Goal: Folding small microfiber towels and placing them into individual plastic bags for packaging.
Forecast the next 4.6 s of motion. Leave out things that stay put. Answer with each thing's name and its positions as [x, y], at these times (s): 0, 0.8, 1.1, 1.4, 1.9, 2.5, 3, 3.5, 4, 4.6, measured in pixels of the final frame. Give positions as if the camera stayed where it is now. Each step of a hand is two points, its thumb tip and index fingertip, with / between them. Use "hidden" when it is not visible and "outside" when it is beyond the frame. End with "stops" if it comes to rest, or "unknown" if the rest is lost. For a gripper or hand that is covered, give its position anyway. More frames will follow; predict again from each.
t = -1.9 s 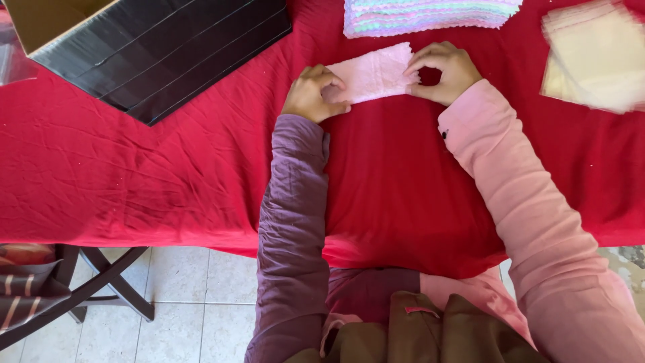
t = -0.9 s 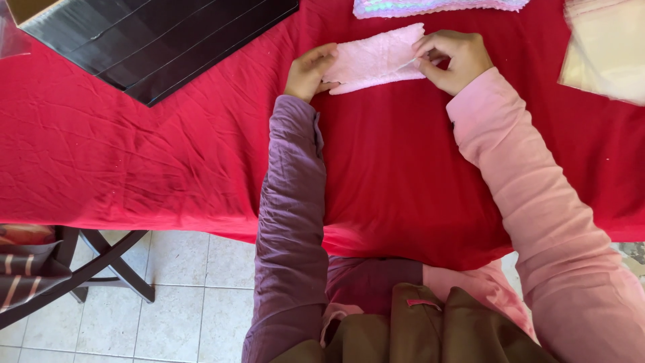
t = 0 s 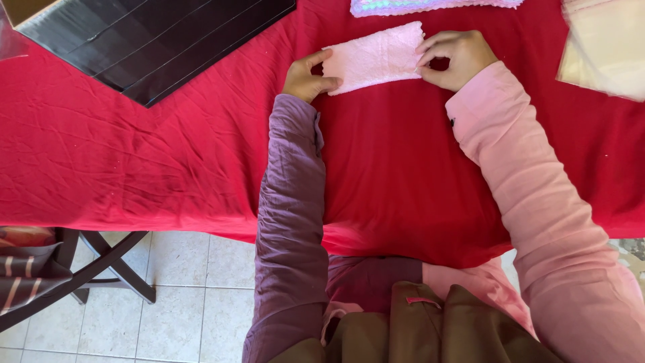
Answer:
pink and green layered microfiber towels: [374, 58] [374, 59] [377, 59] [379, 55] [377, 57] [372, 60] [383, 51] [380, 49] [401, 50] [404, 51]
left hand: [341, 83]/[332, 52] [339, 87]/[328, 58] [359, 57]/[352, 22] [386, 73]/[381, 42] [362, 60]/[356, 40] [355, 67]/[334, 77] [366, 43]/[355, 53] [364, 42]/[353, 57] [405, 74]/[393, 61] [394, 77]/[413, 45]
right hand: [419, 66]/[419, 66] [414, 74]/[420, 68] [392, 54]/[393, 11] [357, 75]/[357, 46] [372, 56]/[398, 29] [369, 61]/[397, 3] [356, 80]/[376, 39] [369, 82]/[384, 93] [394, 37]/[409, 18] [428, 36]/[434, 15]

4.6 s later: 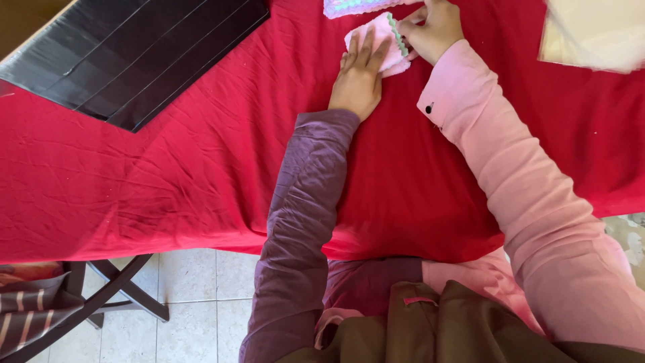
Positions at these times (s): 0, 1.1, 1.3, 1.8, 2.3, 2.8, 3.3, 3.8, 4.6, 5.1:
pink and green layered microfiber towels: [379, 45] [384, 41] [385, 44] [388, 40] [376, 43] [363, 37] [358, 51] [354, 52] [353, 49] [352, 34]
left hand: [373, 72]/[387, 38] [322, 76]/[319, 45] [324, 90]/[309, 58] [384, 90]/[369, 57] [350, 61]/[364, 35] [344, 22]/[343, 18] [333, 30]/[326, 35] [333, 30]/[326, 29] [331, 29]/[336, 15] [316, 15]/[326, 16]
right hand: [400, 27]/[403, 7] [324, 85]/[313, 50] [326, 85]/[314, 55] [340, 58]/[345, 25] [347, 66]/[375, 33] [367, 36]/[381, 19] [369, 38]/[371, 27] [370, 30]/[366, 24] [380, 3]/[382, 13] [366, 48]/[372, 32]

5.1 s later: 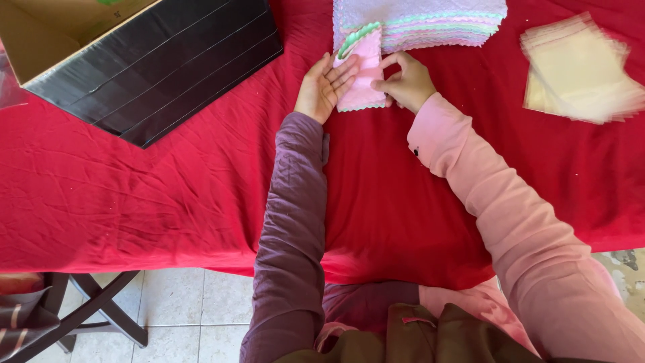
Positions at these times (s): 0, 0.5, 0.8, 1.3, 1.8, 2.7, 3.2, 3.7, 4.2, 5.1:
pink and green layered microfiber towels: [361, 73] [361, 71] [358, 70] [357, 71] [359, 72] [359, 78] [365, 88] stops
left hand: [330, 54]/[338, 56] [326, 55]/[338, 45] [326, 55]/[334, 47] [323, 57]/[337, 50] [321, 58]/[336, 49] [330, 62]/[339, 59] [357, 90]/[354, 65] [349, 83]/[351, 67] [357, 86]/[355, 67] [359, 111]/[357, 85]
right hand: [373, 86]/[379, 72] [383, 83]/[373, 75] [374, 83]/[360, 79] [367, 87]/[359, 77] [392, 74]/[388, 57] [380, 81]/[383, 68] [379, 100]/[384, 87] [391, 54]/[392, 54] [380, 80]/[375, 68] [384, 108]/[378, 82]

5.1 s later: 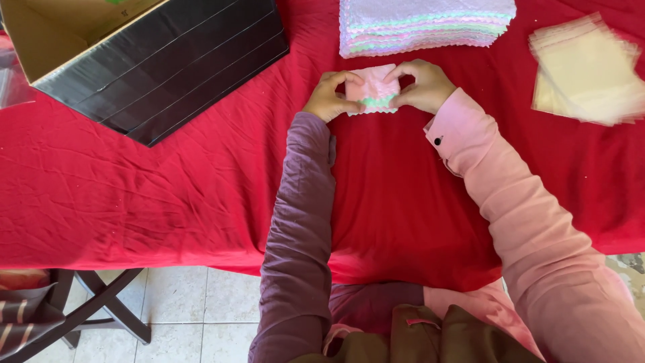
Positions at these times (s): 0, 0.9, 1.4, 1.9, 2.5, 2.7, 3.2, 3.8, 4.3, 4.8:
left hand: [364, 111]/[363, 86] [392, 92]/[388, 77] [385, 77]/[383, 68] [384, 88]/[379, 86] [372, 83]/[387, 71] [384, 92]/[392, 81] [382, 93]/[387, 84] [392, 105]/[394, 89] [384, 100]/[379, 72] [382, 101]/[371, 66]
right hand: [390, 108]/[384, 83] [396, 88]/[394, 63] [387, 81]/[389, 74] [393, 80]/[388, 69] [393, 70]/[392, 57] [397, 66]/[396, 57] [400, 55]/[397, 53] [395, 72]/[394, 58] [387, 94]/[387, 65] [359, 94]/[355, 61]

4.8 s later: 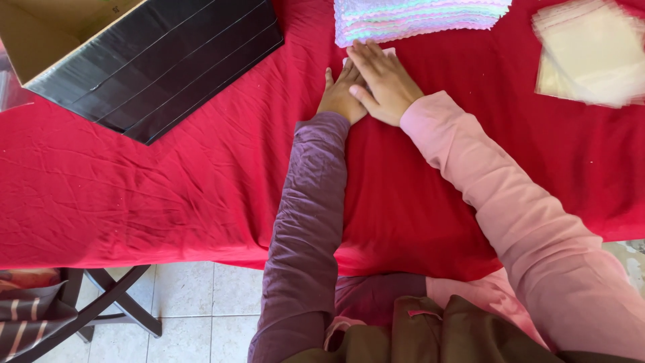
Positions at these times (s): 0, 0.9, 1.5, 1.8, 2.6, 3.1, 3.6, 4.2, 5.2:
clear plastic bag: hidden hidden hidden hidden [595, 47] [573, 40] [562, 0] [367, 29] [353, 32]
left hand: [380, 90]/[367, 53] [370, 86]/[340, 56] [374, 76]/[342, 61] [357, 71]/[347, 80] [358, 72]/[345, 71] [358, 69]/[343, 60] [359, 68]/[342, 60] [349, 52]/[355, 45] [342, 46]/[340, 37]
right hand: [355, 84]/[350, 49] [360, 77]/[383, 52] [374, 73]/[400, 46] [408, 39]/[414, 52] [531, 30]/[580, 19] [549, 26]/[599, 11] outside [377, 55]/[380, 73] [385, 45]/[389, 36]

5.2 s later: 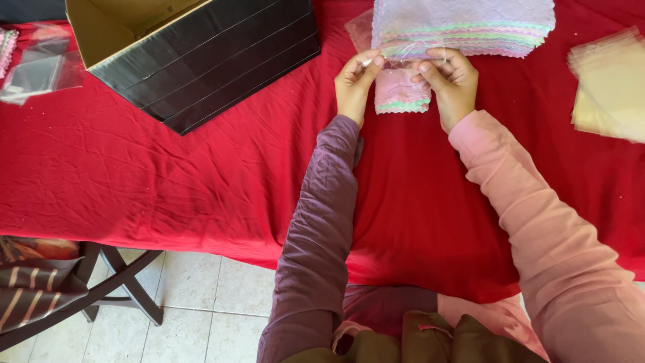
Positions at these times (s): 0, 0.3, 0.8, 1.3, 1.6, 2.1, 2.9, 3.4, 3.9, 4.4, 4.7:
pink and green layered microfiber towels: [403, 90] [403, 90] [403, 90] [403, 90] [403, 90] [403, 90] [403, 105] [413, 98] [409, 93] stops
clear plastic bag: [393, 48] [393, 48] [390, 50] [395, 59] [379, 51] [368, 46] [342, 57] [344, 57] [359, 52] [359, 55] [364, 59]
left hand: [381, 61]/[379, 51] [379, 59]/[378, 51] [371, 56]/[371, 59] [371, 57]/[372, 51] [373, 56]/[356, 32] [387, 69]/[386, 54] [349, 54]/[347, 47] [350, 57]/[348, 47] [366, 59]/[371, 49] [377, 63]/[381, 53] [380, 66]/[380, 50]
right hand: [422, 64]/[428, 55] [421, 64]/[430, 56] [411, 74]/[424, 56] [413, 72]/[424, 58] [410, 76]/[419, 60] [415, 72]/[425, 55] [414, 96]/[418, 65] [417, 104]/[407, 88] [402, 85]/[402, 73] [402, 83]/[403, 75] [400, 88]/[398, 74]

